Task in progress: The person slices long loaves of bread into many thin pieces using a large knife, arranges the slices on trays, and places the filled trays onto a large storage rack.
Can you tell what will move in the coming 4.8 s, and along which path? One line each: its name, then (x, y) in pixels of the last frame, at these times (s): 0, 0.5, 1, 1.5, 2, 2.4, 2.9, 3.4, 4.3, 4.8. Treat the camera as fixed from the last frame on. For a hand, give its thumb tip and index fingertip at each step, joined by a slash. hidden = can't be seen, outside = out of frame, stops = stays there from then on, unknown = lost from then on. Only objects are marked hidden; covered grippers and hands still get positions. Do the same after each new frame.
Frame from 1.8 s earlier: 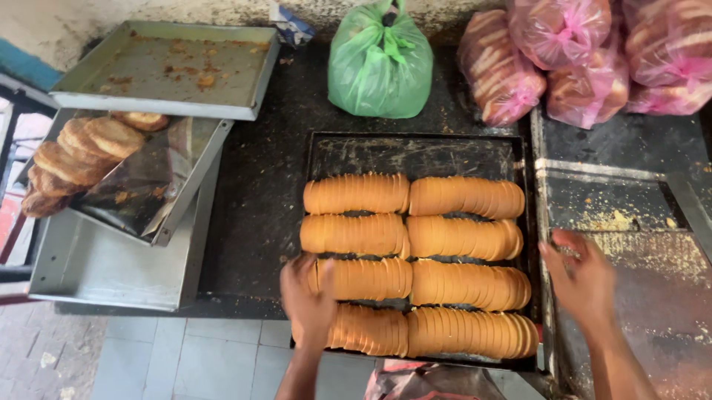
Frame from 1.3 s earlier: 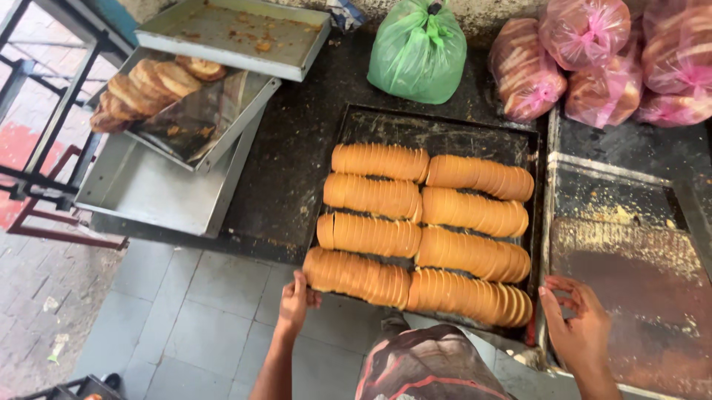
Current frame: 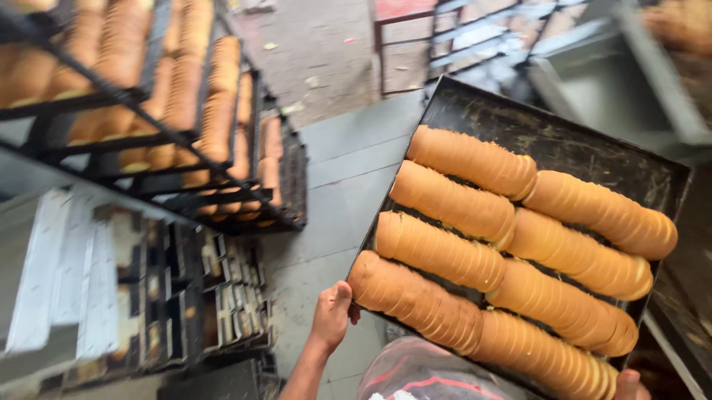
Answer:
black tray of sliced loaves: (517, 250) (413, 216) (348, 149) (292, 127) (279, 125) (267, 126) (254, 147) stops
black tray of whole loaves: hidden hidden hidden hidden hidden hidden (287, 170) (298, 185) (324, 164) (364, 172)
smooth bread loaf: hidden hidden hidden hidden hidden hidden hidden hidden (342, 187) (360, 194)
bread loaf with dark dented patch: hidden hidden hidden hidden hidden hidden hidden hidden (344, 133) (383, 133)
left hand: (345, 282)/(361, 301) (324, 298)/(350, 313) (328, 250)/(355, 250) (318, 217)/(343, 210) (314, 200)/(331, 192) (309, 201)/(327, 192) (331, 253)/(331, 268) (342, 277)/(346, 290) (342, 292)/(338, 306) (338, 293)/(343, 309)
right hand: (587, 351)/(576, 362) (506, 216)/(516, 228) (407, 117)/(427, 128) (342, 98)/(357, 102) (316, 92)/(330, 94) (319, 149)/(330, 169) (297, 166)/(296, 169) (289, 182)/(294, 187) (343, 159)/(344, 165) (370, 153)/(376, 157)

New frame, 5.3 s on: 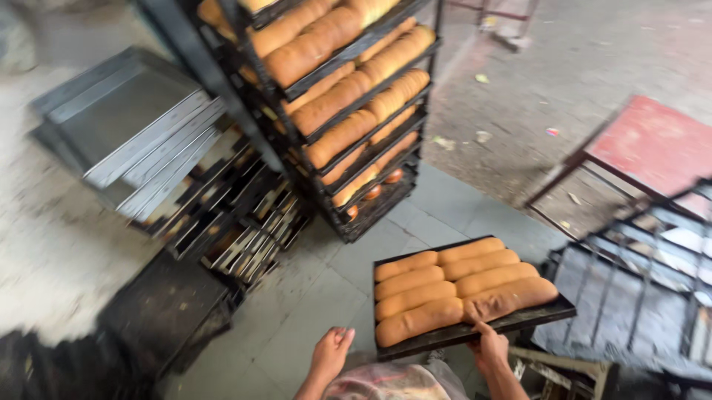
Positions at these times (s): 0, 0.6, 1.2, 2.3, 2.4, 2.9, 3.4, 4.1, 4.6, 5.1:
black tray of whole loaves: (462, 292) (417, 318) outside outside stops
smooth bread loaf: (419, 320) (355, 336) outside outside outside outside outside outside outside outside
bread loaf with dark dented patch: (510, 300) (479, 363) outside outside outside outside outside outside outside outside
left hand: (354, 328)/(345, 327) (317, 282)/(338, 301) (424, 355)/(440, 366) outside outside outside outside unknown
right hand: (473, 317)/(474, 322) (419, 384)/(425, 378) outside outside outside outside outside outside outside outside

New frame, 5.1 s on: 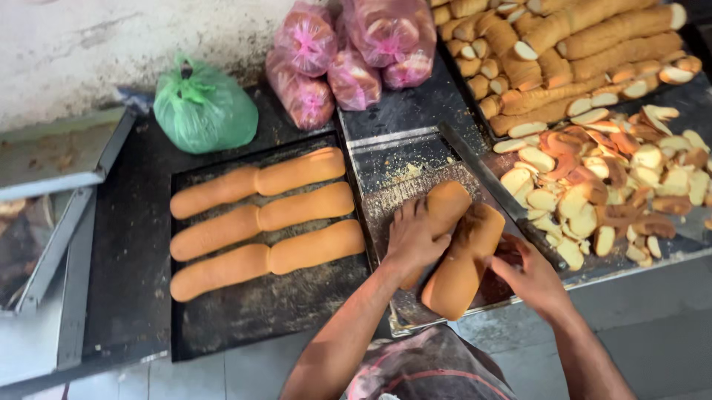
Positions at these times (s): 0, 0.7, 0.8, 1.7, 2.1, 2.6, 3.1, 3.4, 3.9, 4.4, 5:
smooth bread loaf: (429, 231) (422, 203) (430, 192) (418, 228) (411, 232) stops
bread loaf with dark dented patch: (464, 261) (438, 232) (438, 228) (432, 264) (428, 267) stops
long bread knife: (501, 194) (501, 194) (472, 144) (481, 223) (472, 229) (469, 206) (473, 213) (467, 210) (466, 224) (483, 226) (475, 224)
left hand: (448, 241)/(422, 198) (455, 248)/(443, 173) (454, 251)/(457, 175) (423, 289)/(377, 236) (427, 293)/(376, 240) (461, 208)/(447, 193) (463, 208)/(450, 196) (463, 208)/(449, 194) (461, 210)/(450, 197) (464, 212)/(449, 197) (462, 213)/(449, 203)
right hand: (493, 260)/(501, 237) (508, 230)/(516, 211) (512, 213)/(520, 196) (510, 301)/(509, 280) (494, 293)/(506, 286) (500, 280)/(511, 279) (501, 292)/(513, 294) (489, 282)/(499, 279) (489, 298)/(499, 294) (512, 297)/(522, 292) (503, 312)/(514, 306)

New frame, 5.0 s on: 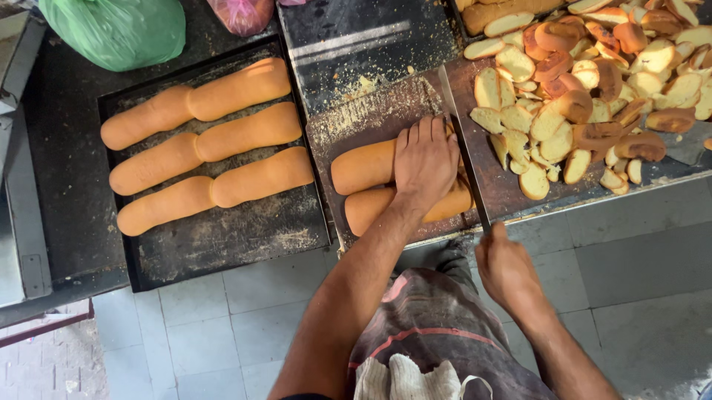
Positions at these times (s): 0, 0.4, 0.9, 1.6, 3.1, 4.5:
long bread knife: (467, 159) (462, 153) (461, 164) (468, 151) (461, 188) (450, 165)
right hand: (483, 249)/(496, 243) (470, 234)/(483, 230) (468, 245)/(480, 242) (485, 242)/(497, 243) (468, 264)/(481, 255) (461, 249)/(472, 241)

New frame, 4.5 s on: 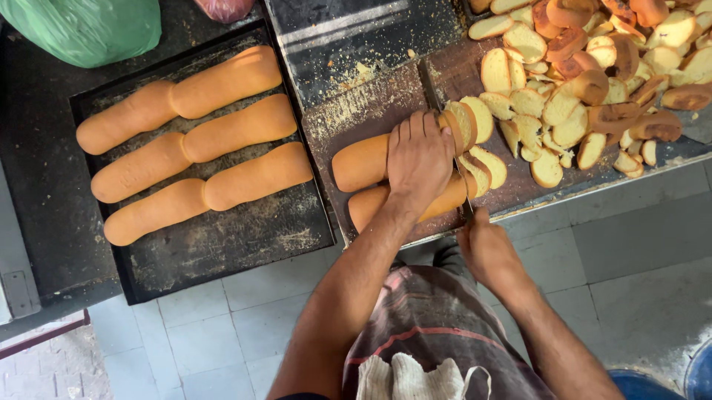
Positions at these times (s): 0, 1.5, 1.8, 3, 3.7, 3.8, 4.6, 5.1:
long bread knife: (451, 150) (468, 193) (450, 143) (446, 136) (464, 201) (460, 190) (466, 190) (451, 180)
right hand: (467, 235)/(478, 226) (481, 266)/(495, 260) (465, 236)/(477, 229) (460, 224)/(472, 215) (477, 274)/(489, 267) (470, 265)/(483, 257) (475, 266)/(489, 259) (465, 254)/(478, 249)

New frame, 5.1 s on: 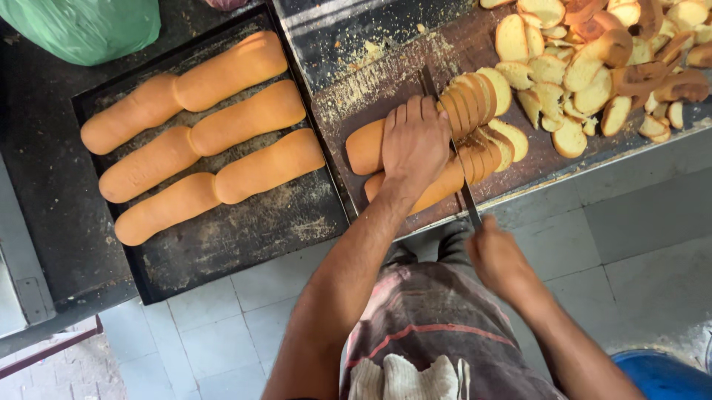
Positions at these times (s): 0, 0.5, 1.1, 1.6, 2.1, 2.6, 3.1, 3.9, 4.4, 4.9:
smooth bread loaf: (408, 132) (408, 130) (415, 126) (415, 125) (414, 131) (418, 132) (420, 129) (425, 130) (429, 132) (425, 127)
bread loaf with dark dented patch: (427, 179) (427, 175) (432, 172) (432, 173) (432, 178) (434, 180) (435, 177) (442, 176) (445, 180) (443, 173)
long bread knife: (456, 161) (452, 142) (469, 167) (470, 184) (460, 184) (454, 137) (457, 159) (456, 135) (472, 186) (465, 189)
right hand: (469, 237)/(483, 232) (470, 226)/(481, 207) (476, 241)/(491, 232) (478, 253)/(492, 250) (472, 259)/(485, 253) (473, 236)/(484, 231) (469, 241)/(483, 234) (477, 226)/(490, 220) (482, 258)/(496, 248) (475, 261)/(488, 250)

